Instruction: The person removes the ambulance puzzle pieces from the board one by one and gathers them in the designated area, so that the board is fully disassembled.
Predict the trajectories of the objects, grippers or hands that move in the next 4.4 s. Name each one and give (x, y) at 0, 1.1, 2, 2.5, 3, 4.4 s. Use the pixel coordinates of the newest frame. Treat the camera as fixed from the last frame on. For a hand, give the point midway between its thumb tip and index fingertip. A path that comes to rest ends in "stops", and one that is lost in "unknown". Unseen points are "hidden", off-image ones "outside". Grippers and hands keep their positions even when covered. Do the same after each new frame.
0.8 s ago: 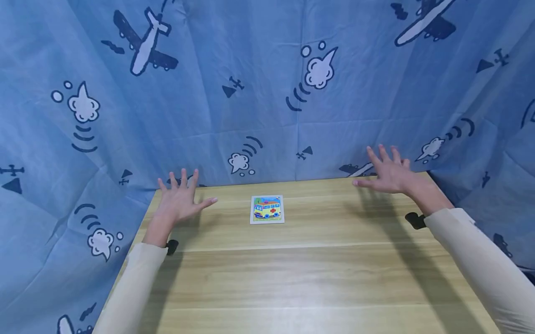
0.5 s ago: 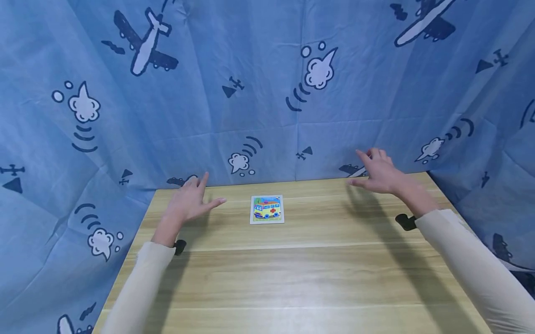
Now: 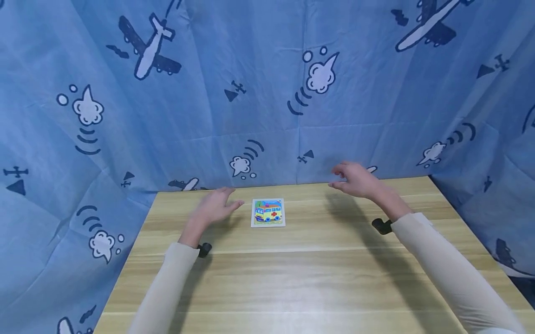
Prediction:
left hand: (248, 195) (276, 204) (284, 209) unknown
right hand: (338, 180) (299, 195) (288, 205) stops

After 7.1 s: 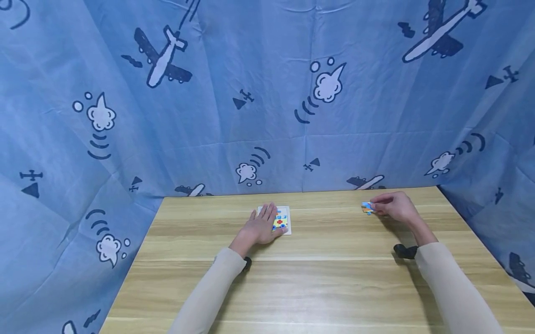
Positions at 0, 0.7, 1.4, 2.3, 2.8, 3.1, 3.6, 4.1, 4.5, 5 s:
right hand: (381, 204) (382, 206) (382, 206) (345, 197) (312, 201) (295, 205) (284, 211) stops

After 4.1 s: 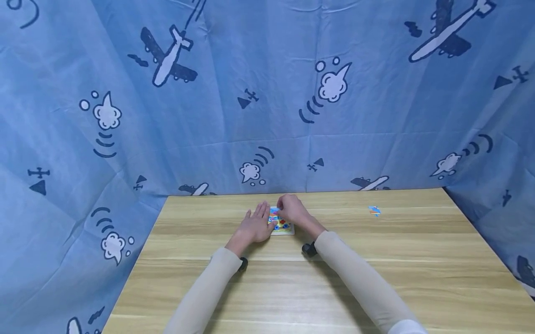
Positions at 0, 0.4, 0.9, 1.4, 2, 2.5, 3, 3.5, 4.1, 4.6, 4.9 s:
blue and red edge puzzle piece: (275, 212) (275, 211) (276, 211) (276, 211) (284, 205) (302, 202) (324, 204) (343, 206) (352, 208) stops
right hand: (287, 211) (287, 210) (288, 209) (288, 208) (298, 203) (316, 201) (338, 202) (357, 204) (366, 206) stops

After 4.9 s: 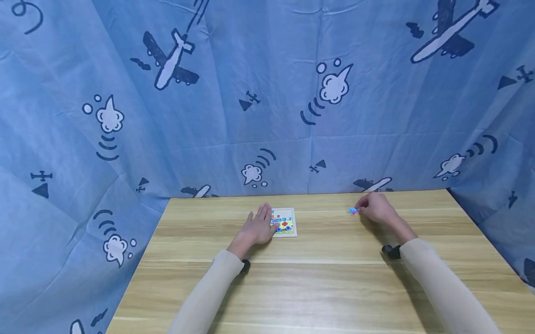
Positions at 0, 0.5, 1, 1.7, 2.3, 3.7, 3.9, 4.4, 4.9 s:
green tree corner puzzle piece: hidden hidden (270, 214) (270, 214) (270, 214) (269, 213) (269, 213) (273, 210) (290, 203)
right hand: (367, 209) (366, 207) (336, 200) (290, 212) (282, 214) (283, 216) (282, 215) (285, 206) (303, 199)

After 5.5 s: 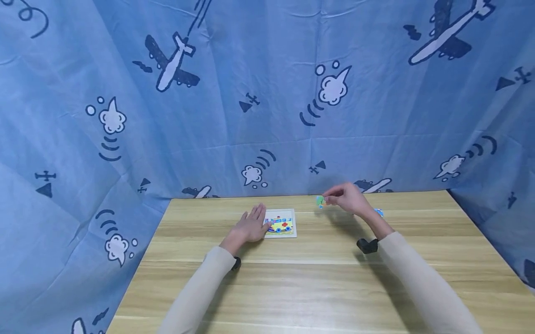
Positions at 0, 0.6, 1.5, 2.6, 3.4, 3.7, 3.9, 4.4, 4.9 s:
green tree corner puzzle piece: (320, 201) (337, 208) (333, 213) hidden (335, 214) stops
right hand: (334, 196) (351, 204) (346, 210) (326, 210) (299, 220) stops

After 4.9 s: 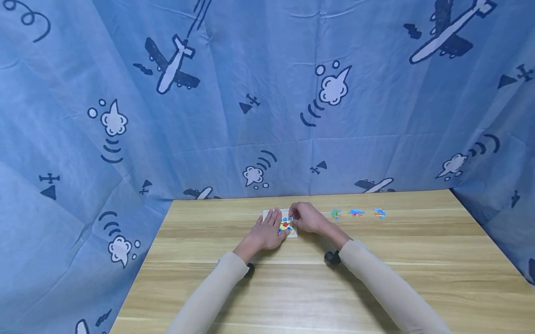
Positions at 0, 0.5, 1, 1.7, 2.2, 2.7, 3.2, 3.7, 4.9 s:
red cross puzzle piece: (287, 223) (287, 223) (291, 218) (320, 214) (353, 211) (381, 222) (386, 227) stops
right hand: (300, 220) (302, 220) (305, 215) (334, 209) (367, 207) (396, 218) (401, 224) (399, 226) (372, 209)

